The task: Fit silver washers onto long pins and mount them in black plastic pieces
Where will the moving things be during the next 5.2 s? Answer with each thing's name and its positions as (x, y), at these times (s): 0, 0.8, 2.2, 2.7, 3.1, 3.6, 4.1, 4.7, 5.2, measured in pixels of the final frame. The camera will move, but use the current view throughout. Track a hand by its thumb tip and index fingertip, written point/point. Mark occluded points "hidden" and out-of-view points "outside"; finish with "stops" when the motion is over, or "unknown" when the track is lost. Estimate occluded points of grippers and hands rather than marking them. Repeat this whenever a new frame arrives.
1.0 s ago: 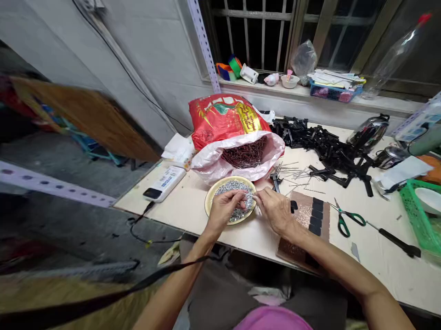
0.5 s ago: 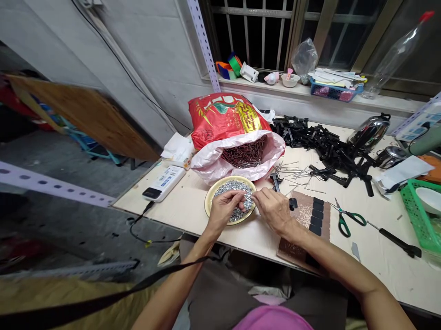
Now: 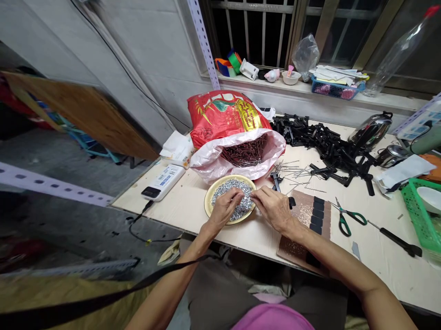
long pin with black plastic handle: (250, 195) (252, 199) (252, 199) (274, 200) (330, 210) (315, 260) (322, 221) (319, 271) (289, 282)
left hand: (242, 192)/(240, 202) (247, 193)/(240, 204) (244, 195)/(237, 205) (206, 188)/(224, 194) unknown
right hand: (249, 197)/(250, 197) (252, 199)/(255, 202) (251, 201)/(252, 203) (279, 202)/(275, 205) (333, 211)/(328, 211) (324, 241)/(320, 245) (325, 227)/(321, 228) (324, 266)/(322, 272) (286, 269)/(276, 287)

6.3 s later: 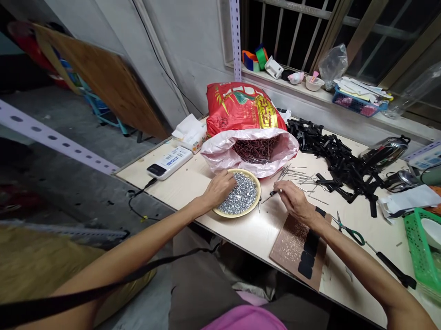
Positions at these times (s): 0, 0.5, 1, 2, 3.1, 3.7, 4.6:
long pin with black plastic handle: (274, 192) (250, 189) (249, 190) (258, 194) (256, 193) (259, 195) (265, 204)
left hand: (235, 183)/(234, 188) (240, 185)/(237, 186) (242, 186)/(240, 188) (253, 192)/(249, 191) (251, 190)/(247, 188) (252, 188)/(249, 189) (257, 200)/(255, 201)
right hand: (280, 192)/(270, 190) (252, 193)/(243, 187) (255, 197)/(245, 189) (257, 196)/(258, 197) (255, 195)/(254, 195) (258, 197)/(256, 197) (261, 207)/(261, 211)

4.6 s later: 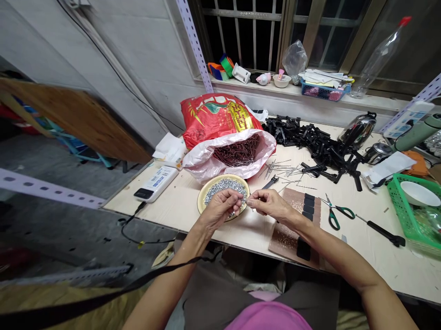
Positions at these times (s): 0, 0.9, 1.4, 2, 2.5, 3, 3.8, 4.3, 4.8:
long pin with black plastic handle: (250, 199) (253, 196) (281, 198) (314, 202) (315, 205) (306, 241) (311, 219) (313, 220) (311, 222)
left hand: (239, 196)/(241, 198) (245, 191)/(246, 193) (232, 183)/(236, 183) (287, 263)/(295, 242) (285, 239)/(294, 223) (285, 239)/(294, 223) (285, 239)/(294, 222) (295, 222)/(297, 218) (302, 215)/(298, 218)
right hand: (245, 201)/(249, 206) (253, 195)/(252, 199) (285, 199)/(280, 200) (317, 202)/(314, 205) (318, 204)/(315, 208) (314, 228)/(309, 235) (314, 222)/(309, 228) (318, 220)/(313, 221) (316, 223)/(308, 224)

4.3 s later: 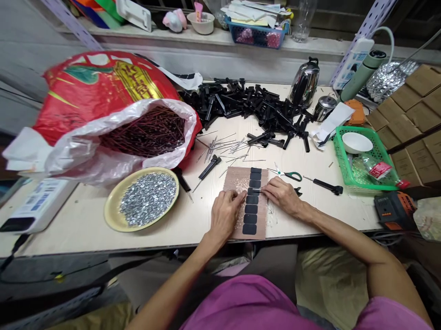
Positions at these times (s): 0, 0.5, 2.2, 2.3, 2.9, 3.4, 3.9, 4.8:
long pin with black plastic handle: (260, 191) (251, 195) (246, 185) (237, 185) (191, 187) (137, 185) stops
right hand: (263, 190)/(261, 192) (254, 195)/(250, 197) (246, 184)/(246, 188) (236, 184)/(237, 188) (182, 185)/(184, 190) (145, 190)/(129, 188) (142, 189)/(132, 187) (138, 185)/(142, 187)

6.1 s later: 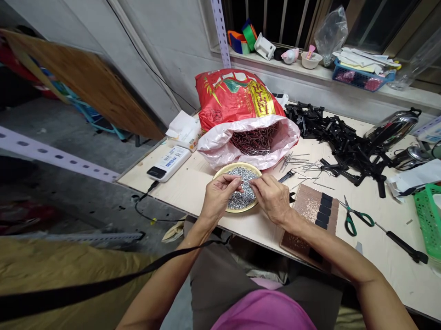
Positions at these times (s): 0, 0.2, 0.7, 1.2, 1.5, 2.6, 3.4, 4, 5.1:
long pin with black plastic handle: (250, 182) (249, 182) (248, 184) (246, 184) (246, 184) (250, 182) (290, 190) (330, 213) (335, 206)
left hand: (244, 179)/(240, 178) (243, 180)/(242, 179) (240, 180)/(236, 189) (241, 181)/(236, 190) (241, 179)/(237, 190) (246, 183)/(245, 182) (232, 189)/(230, 183) unknown
right hand: (252, 182)/(250, 185) (250, 183)/(249, 184) (247, 186)/(248, 187) (246, 185)/(247, 187) (246, 185)/(248, 187) (249, 183)/(247, 187) (293, 190)/(287, 190) (335, 214)/(330, 215) (338, 217)/(332, 223)

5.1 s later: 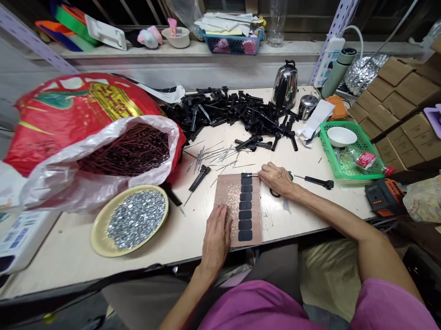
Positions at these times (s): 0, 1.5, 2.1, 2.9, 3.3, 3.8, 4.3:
long pin with black plastic handle: (256, 175) (253, 194) (255, 186) (250, 197) (257, 191) (250, 177) (247, 218)
right hand: (259, 184)/(260, 192) (257, 195)/(258, 199) (258, 185)/(258, 187) (258, 196)/(254, 196) (262, 188)/(260, 190) (252, 176)/(253, 180) (252, 206)/(254, 210)

